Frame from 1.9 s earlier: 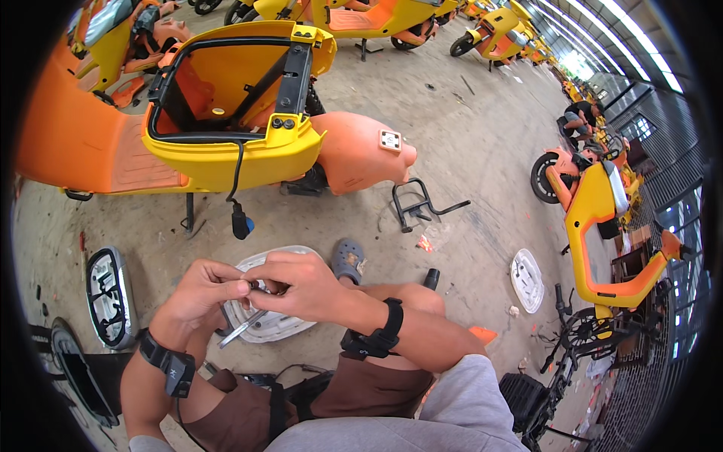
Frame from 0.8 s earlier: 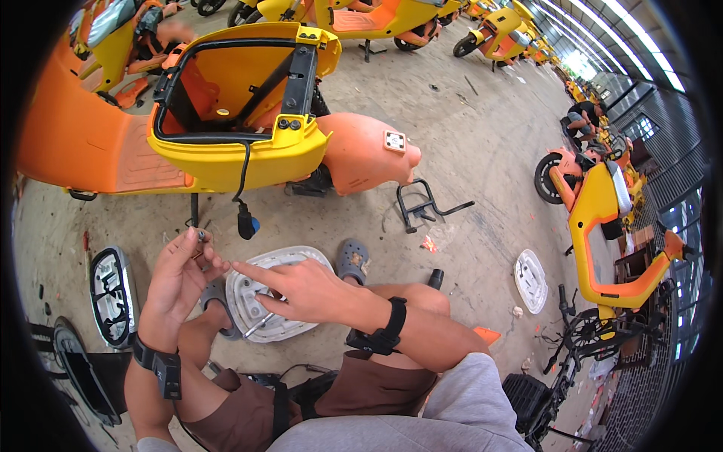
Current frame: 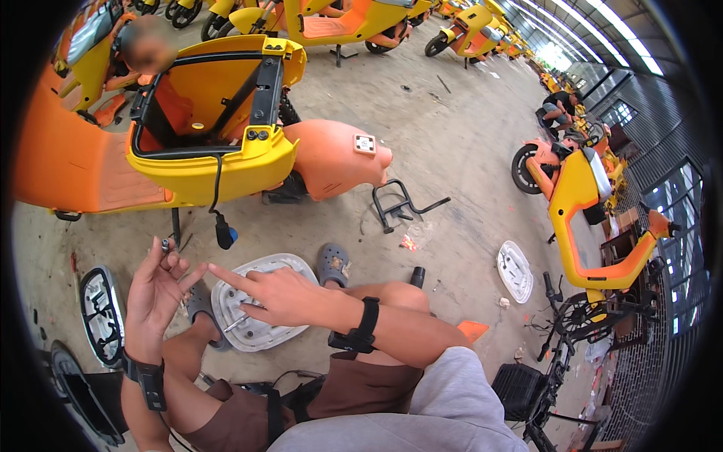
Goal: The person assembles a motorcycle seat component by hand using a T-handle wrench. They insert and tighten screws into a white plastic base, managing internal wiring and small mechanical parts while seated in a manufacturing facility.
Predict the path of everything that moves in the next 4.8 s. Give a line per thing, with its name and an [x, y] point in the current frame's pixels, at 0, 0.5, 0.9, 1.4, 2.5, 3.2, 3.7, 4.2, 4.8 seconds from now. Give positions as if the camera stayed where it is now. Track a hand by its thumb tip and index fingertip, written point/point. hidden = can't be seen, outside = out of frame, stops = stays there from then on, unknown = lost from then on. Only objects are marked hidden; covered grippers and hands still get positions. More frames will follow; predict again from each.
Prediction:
metal T-handle wrench: [243, 320] [233, 316] [232, 311] [236, 314] [247, 284] [272, 287] stops
small metal screw: [166, 244] [160, 243] [159, 243] [159, 245] [183, 250] [173, 236] [171, 238] stops
left hand: [153, 237]/[170, 243] [147, 236]/[164, 241] [146, 237]/[164, 242] [146, 238]/[164, 244] [173, 250]/[190, 246] [164, 233]/[175, 227] [164, 235]/[175, 231] stops
right hand: [250, 309]/[214, 262] [246, 306]/[217, 252] [247, 305]/[214, 255] [250, 307]/[215, 255] [261, 295]/[252, 273] [275, 296]/[285, 298] stops

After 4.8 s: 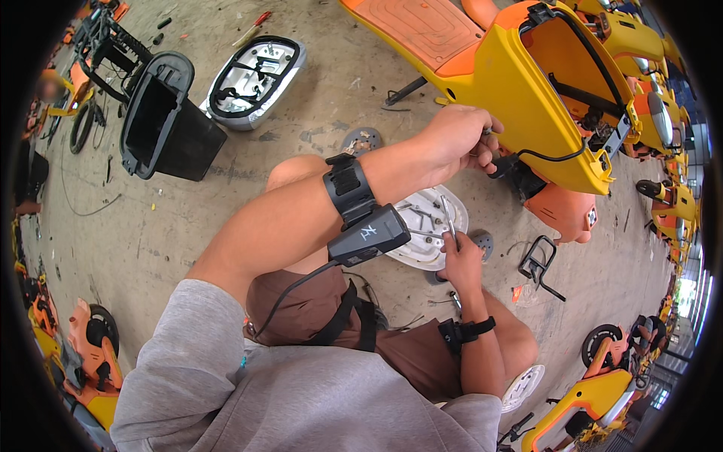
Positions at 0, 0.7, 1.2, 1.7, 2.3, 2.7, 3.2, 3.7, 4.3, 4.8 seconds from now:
metal T-handle wrench: [452, 228] [443, 227] [425, 221] [405, 247] [412, 256] [411, 248] [405, 243] [409, 239] [427, 241] [427, 235]
small metal screw: [487, 131] [479, 131] [430, 184] [372, 221] [382, 217] hidden hidden hidden hidden hidden
left hand: [489, 124]/[498, 132] [480, 121]/[491, 130] [446, 164]/[444, 175] [381, 214]/[377, 214] [387, 219]/[385, 214] [505, 175]/[496, 159] [516, 421]/[545, 419] [466, 404]/[490, 382] [414, 241]/[402, 236] [404, 242]/[402, 241]
right hand: [447, 236]/[447, 241] [441, 237]/[441, 243] [426, 234]/[428, 239] [412, 259]/[419, 259] [416, 264]/[424, 265] [411, 258]/[420, 261] [408, 254]/[417, 257] [414, 251]/[424, 254] [430, 238]/[436, 240] [427, 236]/[426, 219]

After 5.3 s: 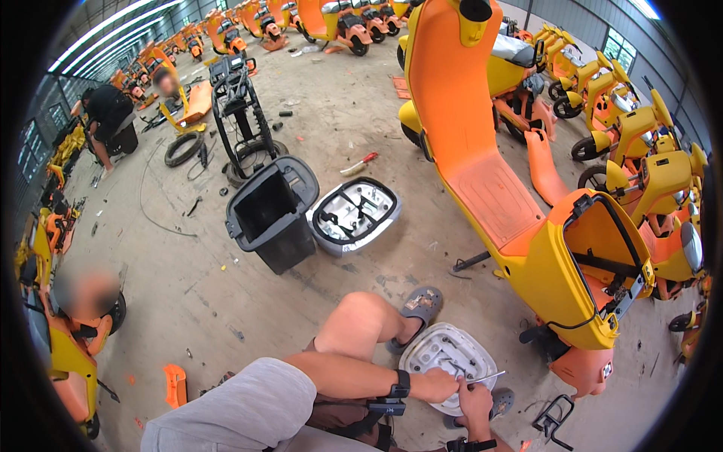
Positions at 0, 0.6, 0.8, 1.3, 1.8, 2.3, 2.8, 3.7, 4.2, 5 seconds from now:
left hand: [439, 393]/[438, 392] [445, 389]/[440, 381] [449, 386]/[440, 381] [457, 384]/[462, 376] [449, 386]/[438, 378] [450, 393]/[447, 386] [450, 394]/[439, 384] [455, 384]/[461, 376] [449, 391]/[444, 385] [459, 379]/[463, 374]
right hand: [461, 380]/[466, 392] [465, 389]/[464, 382] [470, 383]/[474, 379] [456, 390]/[460, 385] [470, 384]/[472, 379] [458, 386]/[462, 386] [470, 383]/[471, 379] [465, 391]/[462, 386] stops

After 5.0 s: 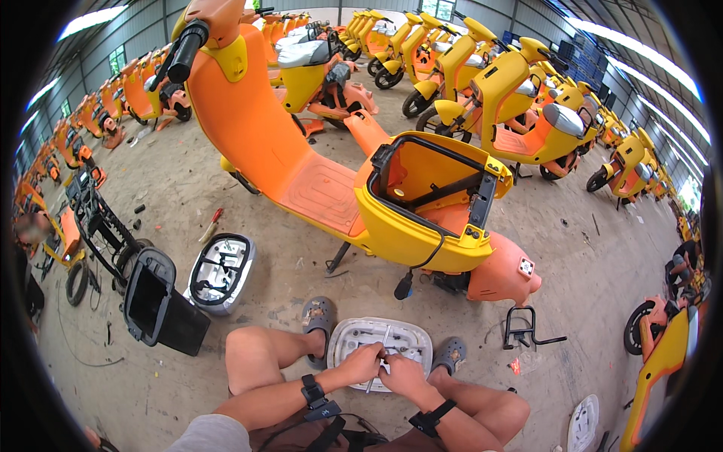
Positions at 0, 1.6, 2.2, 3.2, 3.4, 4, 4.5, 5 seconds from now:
metal T-handle wrench: [383, 356] [384, 359] [374, 353] [368, 360] [369, 357] [376, 354] [373, 348] [378, 356]
left hand: [378, 359]/[380, 354] [373, 356]/[384, 340] [368, 361]/[361, 360] [364, 364]/[359, 359] [365, 360]/[358, 357] [366, 366]/[374, 363] [370, 350]/[373, 343] [372, 368]/[364, 367]
right hand: [379, 369]/[387, 362] [387, 369]/[388, 361] [380, 353]/[386, 351] [383, 362]/[380, 362] [382, 361]/[382, 355] [375, 363]/[374, 354] [388, 363]/[384, 351] [384, 355]/[392, 357]

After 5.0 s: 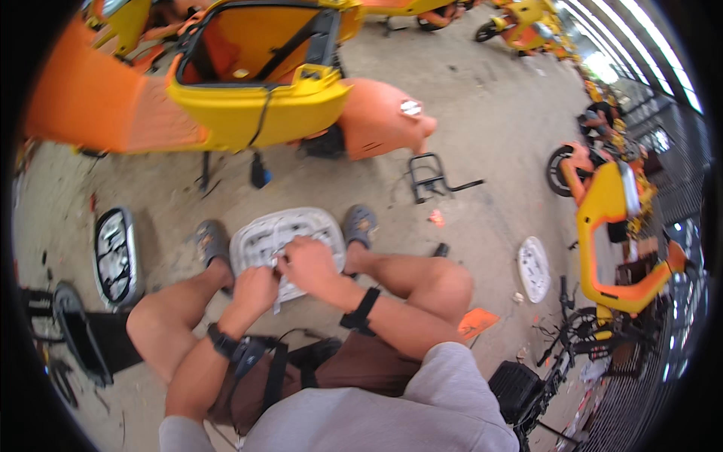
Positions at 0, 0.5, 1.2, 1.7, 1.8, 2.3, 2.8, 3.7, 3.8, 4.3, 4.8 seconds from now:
metal T-handle wrench: [277, 262] [279, 261] [289, 270] [278, 240] [280, 223] [265, 207] [259, 220] [260, 220] stops
left hand: [278, 278]/[272, 280] [267, 260]/[267, 249] [278, 283]/[278, 279] [249, 251]/[250, 249] [240, 237]/[241, 236] [274, 275]/[268, 275] [262, 287]/[256, 288] [234, 301]/[229, 303] [244, 295]/[238, 297] [265, 283]/[259, 285] [268, 280]/[263, 282]
right hand: [280, 259]/[291, 258] [299, 264]/[288, 259] [282, 266]/[298, 267] [295, 247]/[294, 240] [301, 235]/[301, 228] [294, 228]/[292, 214] [290, 237]/[289, 225] [291, 233]/[290, 225] [292, 233]/[290, 225] [292, 231]/[291, 226] [297, 238]/[292, 226]

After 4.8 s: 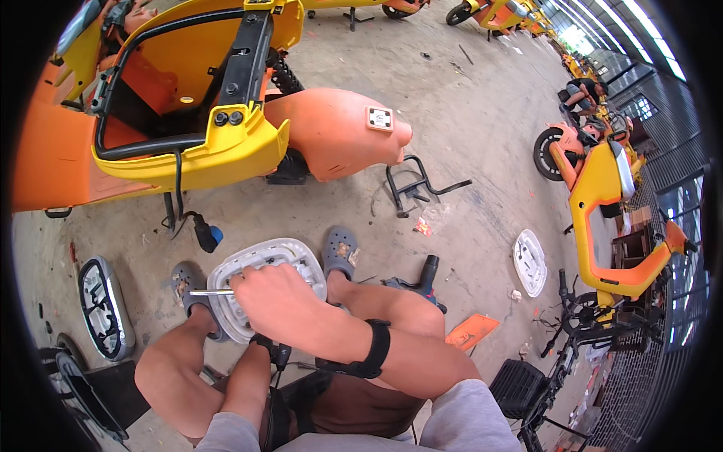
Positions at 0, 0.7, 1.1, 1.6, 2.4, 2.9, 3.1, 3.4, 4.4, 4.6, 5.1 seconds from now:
left hand: [253, 314]/[248, 316] [257, 311]/[252, 313] [258, 309]/[254, 311] [261, 307]/[256, 309] [262, 303]/[257, 306] [263, 305]/[258, 307] [263, 304]/[259, 307] stops

